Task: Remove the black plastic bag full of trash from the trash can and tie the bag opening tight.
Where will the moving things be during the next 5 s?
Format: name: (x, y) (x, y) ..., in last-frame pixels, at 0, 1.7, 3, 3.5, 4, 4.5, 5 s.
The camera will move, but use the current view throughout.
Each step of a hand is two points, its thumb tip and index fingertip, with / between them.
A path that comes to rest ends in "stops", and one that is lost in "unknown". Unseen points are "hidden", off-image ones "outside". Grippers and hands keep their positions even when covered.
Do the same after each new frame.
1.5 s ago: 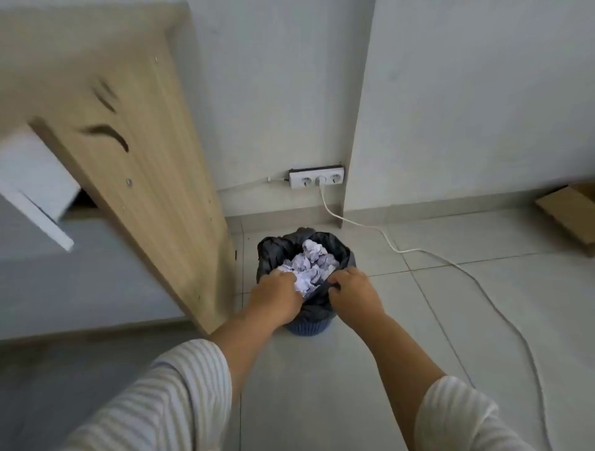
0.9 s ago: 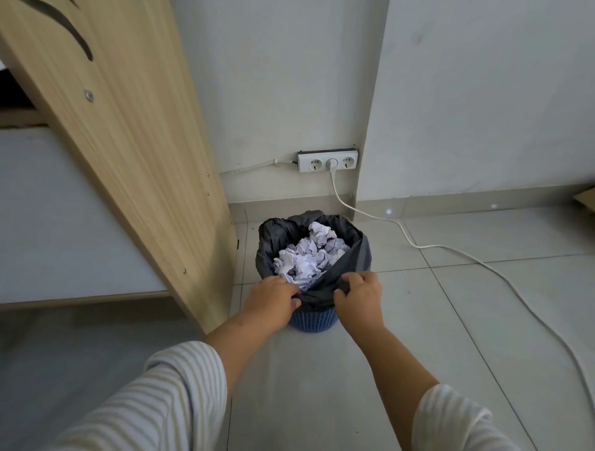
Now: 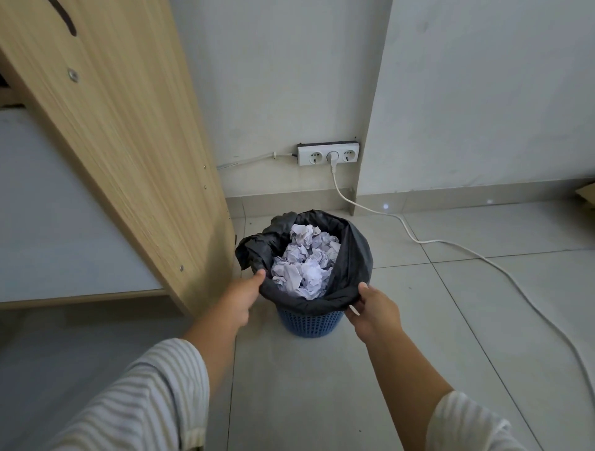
black plastic trash bag: (309, 261) (305, 274) (310, 276) (303, 284) (307, 278) stops
blue plastic mesh trash can: (311, 321) (309, 334) (326, 367) stops
right hand: (356, 287)/(352, 286) (360, 285)/(357, 291) (376, 300)/(368, 299) (366, 298)/(361, 296) (378, 281)/(378, 274) (377, 261)/(371, 238) (374, 246)/(366, 221)

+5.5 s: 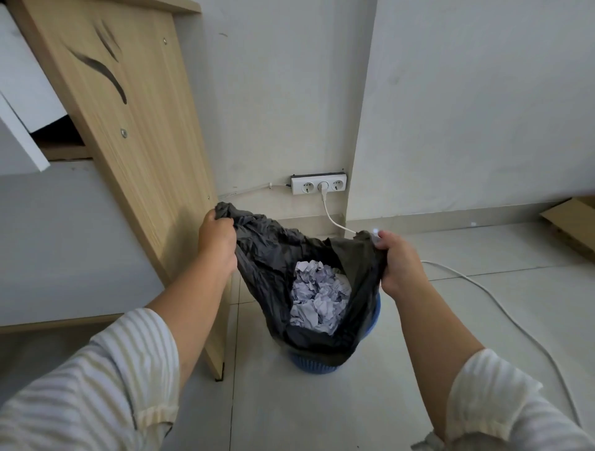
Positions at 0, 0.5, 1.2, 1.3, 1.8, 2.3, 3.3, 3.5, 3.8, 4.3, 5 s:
black plastic trash bag: (312, 294) (323, 273) (329, 274) (329, 277) (326, 277) (335, 288) (337, 266) (333, 270) (337, 266) (335, 272) (336, 278)
left hand: (228, 222)/(235, 208) (245, 220)/(241, 218) (253, 180)/(256, 190) (247, 176)/(257, 182) (247, 193)/(245, 193) (354, 245)/(347, 236) (330, 225)/(327, 219) (330, 228)/(335, 226) (280, 185)/(285, 187) (295, 174)/(298, 189) (310, 238)/(311, 232)
right hand: (375, 246)/(370, 236) (387, 233)/(392, 227) (430, 206)/(425, 213) (406, 197)/(406, 213) (382, 236)/(378, 213) (357, 226)/(351, 210) (381, 247)/(386, 236) (350, 252)/(362, 210) (382, 225)/(379, 228) (359, 235)/(354, 223) (365, 249)/(356, 223)

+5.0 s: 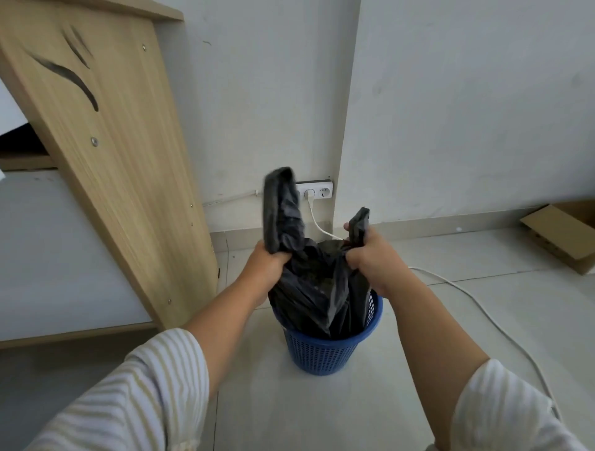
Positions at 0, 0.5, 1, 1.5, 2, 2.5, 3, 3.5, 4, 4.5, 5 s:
black plastic trash bag: (320, 288) (322, 293) (319, 298) (320, 297) (324, 298) (321, 305) (325, 312) (328, 311) (322, 311) (328, 314) (331, 317)
left hand: (294, 247)/(294, 241) (274, 234)/(270, 236) (275, 240)/(294, 250) (294, 255)/(288, 247) (288, 249)/(283, 249) (286, 249)/(290, 261) (314, 255)/(316, 269) (340, 264)/(334, 255) (323, 258)/(321, 259) (323, 280)/(323, 265) (320, 280)/(327, 278)
right hand: (348, 258)/(340, 232) (369, 245)/(367, 250) (352, 276)/(350, 254) (362, 276)/(351, 253) (388, 233)/(368, 232) (368, 248)/(368, 245) (347, 259)/(351, 251) (335, 258)/(321, 259) (326, 281)/(334, 270) (321, 250)/(319, 261) (341, 272)/(325, 272)

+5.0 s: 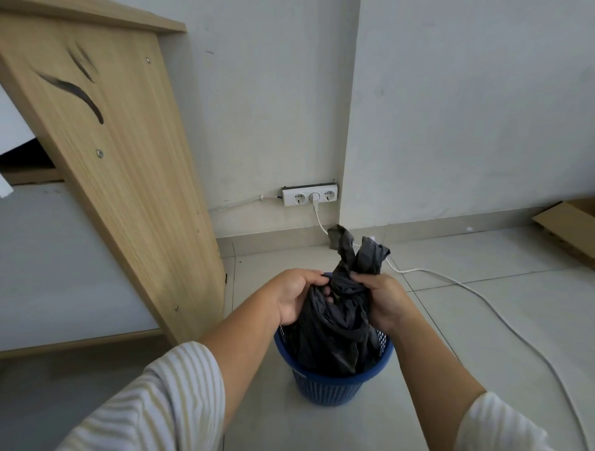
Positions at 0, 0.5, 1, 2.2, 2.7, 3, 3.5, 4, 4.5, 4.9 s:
black plastic trash bag: (337, 322) (328, 319) (322, 321) (310, 321) (305, 330) (301, 336) (300, 343) (300, 348) (307, 351) (313, 349)
left hand: (325, 285)/(332, 283) (322, 272)/(332, 280) (306, 290)/(319, 283) (282, 286)/(281, 294) unknown
right hand: (346, 276)/(330, 276) (348, 287)/(332, 282) (318, 281)/(310, 278) (341, 264)/(331, 289) (330, 282)/(334, 305) (330, 293)/(332, 316) (307, 308)/(307, 278) (296, 289)/(288, 295) (319, 304)/(323, 287) (299, 302)/(299, 294)

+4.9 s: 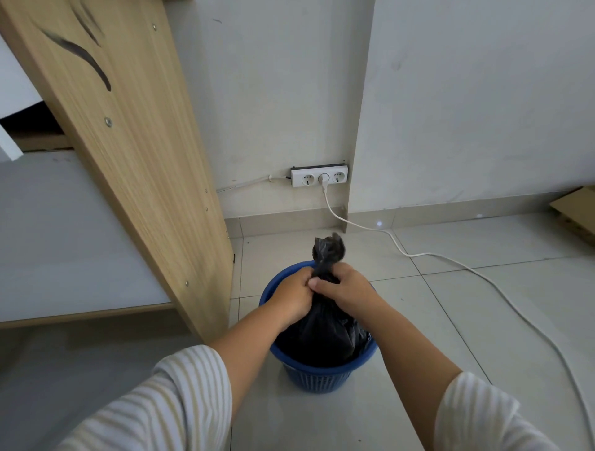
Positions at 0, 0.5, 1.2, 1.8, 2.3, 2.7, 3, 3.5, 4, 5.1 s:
black plastic trash bag: (323, 326) (321, 325) (319, 314) (322, 308) (319, 320) (316, 293) (312, 287) (310, 299) (310, 294) (346, 175)
blue plastic mesh trash can: (318, 373) (318, 373) (318, 373) (318, 373) (318, 373) (321, 351) (326, 348) (314, 356) (288, 321) (288, 321)
left hand: (317, 277)/(325, 280) (313, 289)/(322, 292) (317, 262)/(321, 282) (297, 270)/(293, 273) (331, 273)/(333, 274) (321, 277)/(306, 255) (323, 313)/(281, 252) (271, 307)/(269, 292) (267, 268)/(261, 254) (336, 74)/(354, 85)
right hand: (310, 280)/(310, 272) (326, 281)/(318, 284) (333, 273)/(344, 274) (338, 280)/(350, 290) (324, 292)/(326, 278) (331, 264)/(331, 262) (329, 261)/(331, 262) (327, 265)/(330, 266) (324, 252)/(330, 259) (348, 73)/(343, 104)

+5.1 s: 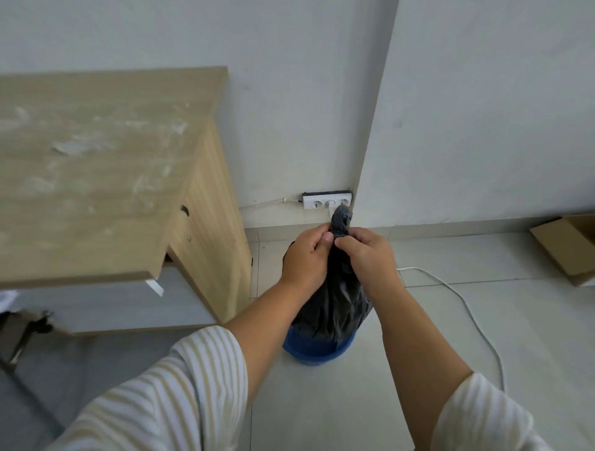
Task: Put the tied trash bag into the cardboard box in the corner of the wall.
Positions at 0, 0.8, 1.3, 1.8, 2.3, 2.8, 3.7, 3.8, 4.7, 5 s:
black plastic trash bag: (331, 299) outside hidden hidden hidden hidden hidden hidden outside outside

